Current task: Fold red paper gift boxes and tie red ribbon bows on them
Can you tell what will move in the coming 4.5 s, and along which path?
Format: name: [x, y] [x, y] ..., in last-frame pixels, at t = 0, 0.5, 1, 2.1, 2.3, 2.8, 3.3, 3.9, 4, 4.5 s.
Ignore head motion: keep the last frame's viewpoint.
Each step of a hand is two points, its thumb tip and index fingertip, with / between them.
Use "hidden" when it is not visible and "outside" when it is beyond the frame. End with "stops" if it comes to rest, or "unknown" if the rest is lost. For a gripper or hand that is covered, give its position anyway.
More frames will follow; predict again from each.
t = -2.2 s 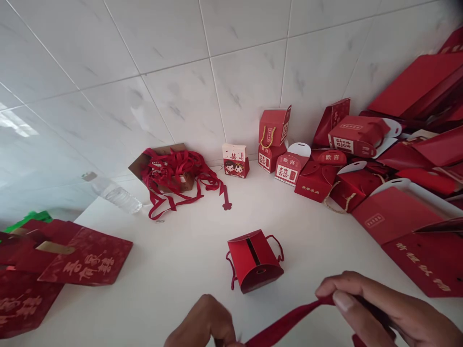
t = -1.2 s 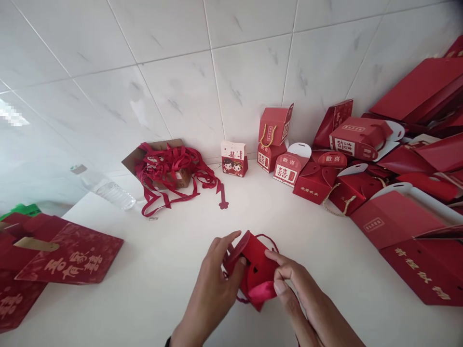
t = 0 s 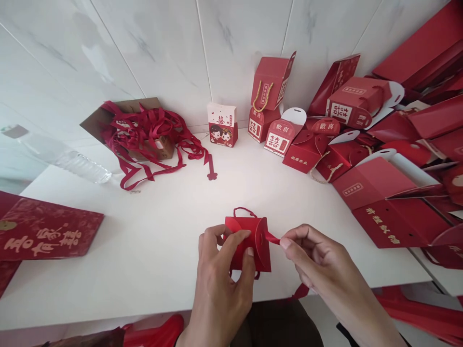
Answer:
red satin ribbon: [275, 240] [275, 248] [275, 247] [277, 283] [276, 288] [273, 293] [271, 292] [216, 235] [219, 235] [246, 236]
left hand: [243, 248]/[252, 234] [243, 243]/[256, 230] [245, 238]/[259, 230] [232, 245]/[220, 226] [223, 246]/[216, 232] [220, 248]/[219, 236] [221, 233]/[225, 241] [143, 231]/[141, 235] [156, 238]/[159, 246] [220, 231]/[230, 227]
right hand: [278, 235]/[282, 252] [281, 245]/[283, 259] [282, 250]/[287, 257] [246, 228]/[244, 238] [242, 235]/[242, 246] [233, 231]/[232, 242] [231, 227]/[231, 236] [275, 254]/[269, 243] [275, 253]/[270, 255] [286, 236]/[283, 239]

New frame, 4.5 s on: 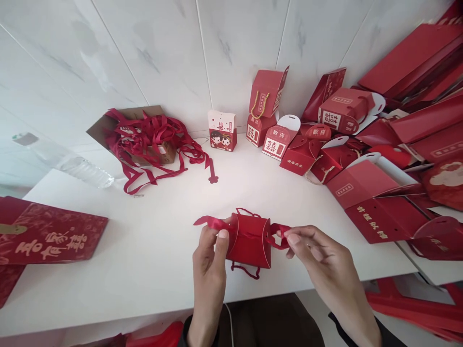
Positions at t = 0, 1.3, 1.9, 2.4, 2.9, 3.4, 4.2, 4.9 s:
small red gift box with red cord handles: [250, 241] [267, 255] [266, 254] [266, 254] [264, 249] stops
red satin ribbon: [250, 233] [247, 225] [272, 242] [260, 238] [265, 240] [260, 244] [258, 244] [264, 233]
left hand: [226, 229]/[234, 226] [260, 230]/[262, 252] [266, 238]/[272, 238] [251, 235]/[261, 230] [247, 247]/[258, 243] [209, 240]/[228, 238] [221, 243]/[229, 246] [255, 245]/[263, 254]
right hand: [286, 232]/[284, 236] [254, 230]/[237, 213] [275, 225]/[269, 229] [260, 232]/[261, 242] [278, 226]/[288, 240] [293, 225]/[292, 229] [287, 234]/[284, 247] [282, 248]/[263, 222]

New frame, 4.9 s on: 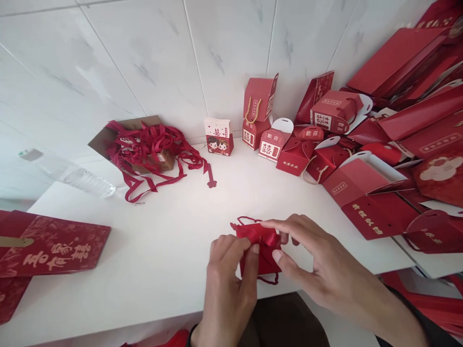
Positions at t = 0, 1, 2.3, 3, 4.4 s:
red satin ribbon: [260, 234] [260, 244] [260, 244] [256, 246] [259, 251]
left hand: [252, 246]/[260, 254] [227, 236]/[234, 248] [235, 243]/[232, 269] [225, 251]/[231, 246] [246, 253]/[256, 232]
right hand: [277, 248]/[259, 224] [278, 239]/[275, 230] [280, 236]/[277, 233] [283, 235]/[280, 239] [261, 260]/[262, 266]

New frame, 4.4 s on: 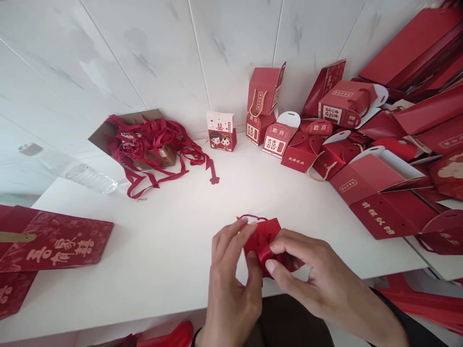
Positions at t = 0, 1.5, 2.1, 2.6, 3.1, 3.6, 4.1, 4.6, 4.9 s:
red satin ribbon: [265, 251] [267, 237] [264, 235] [263, 238] [265, 233] [264, 240] [261, 246] [263, 240] [268, 241]
left hand: [251, 252]/[263, 231] [257, 239]/[267, 236] [260, 235]/[271, 247] [265, 243]/[279, 242] [261, 233]/[268, 230] [260, 243]/[271, 225] [270, 252]/[282, 243] [265, 238]/[269, 264] [260, 232]/[272, 234]
right hand: [268, 260]/[268, 266] [273, 232]/[266, 234] [273, 239]/[263, 242] [272, 237]/[262, 243] [273, 229]/[269, 234] [273, 242]/[272, 248] [267, 240]/[259, 245] [271, 232]/[269, 240] [276, 242]/[277, 251]

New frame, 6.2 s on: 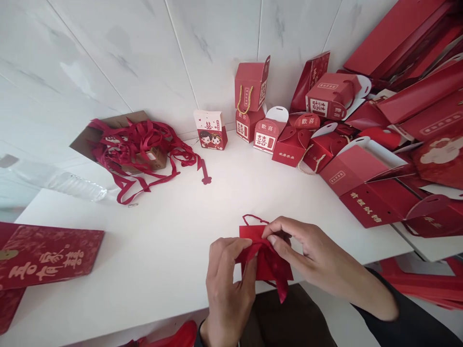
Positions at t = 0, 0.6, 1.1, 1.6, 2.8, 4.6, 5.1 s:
small red gift box with red cord handles: [265, 254] [265, 254] [265, 254] [265, 254] [260, 265] hidden hidden
left hand: [248, 253]/[252, 242] [244, 254]/[245, 252] [251, 262]/[252, 268] [242, 263]/[244, 289] [240, 287]/[244, 293] unknown
right hand: [268, 236]/[264, 245] [276, 229]/[271, 234] [279, 226]/[277, 231] [281, 225]/[281, 234] [284, 240]/[280, 224] unknown

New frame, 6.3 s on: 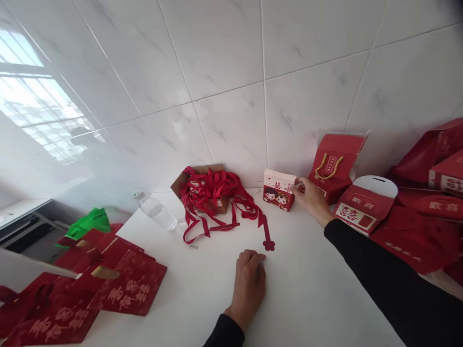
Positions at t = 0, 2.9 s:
left hand: [256, 266]/[266, 259] outside

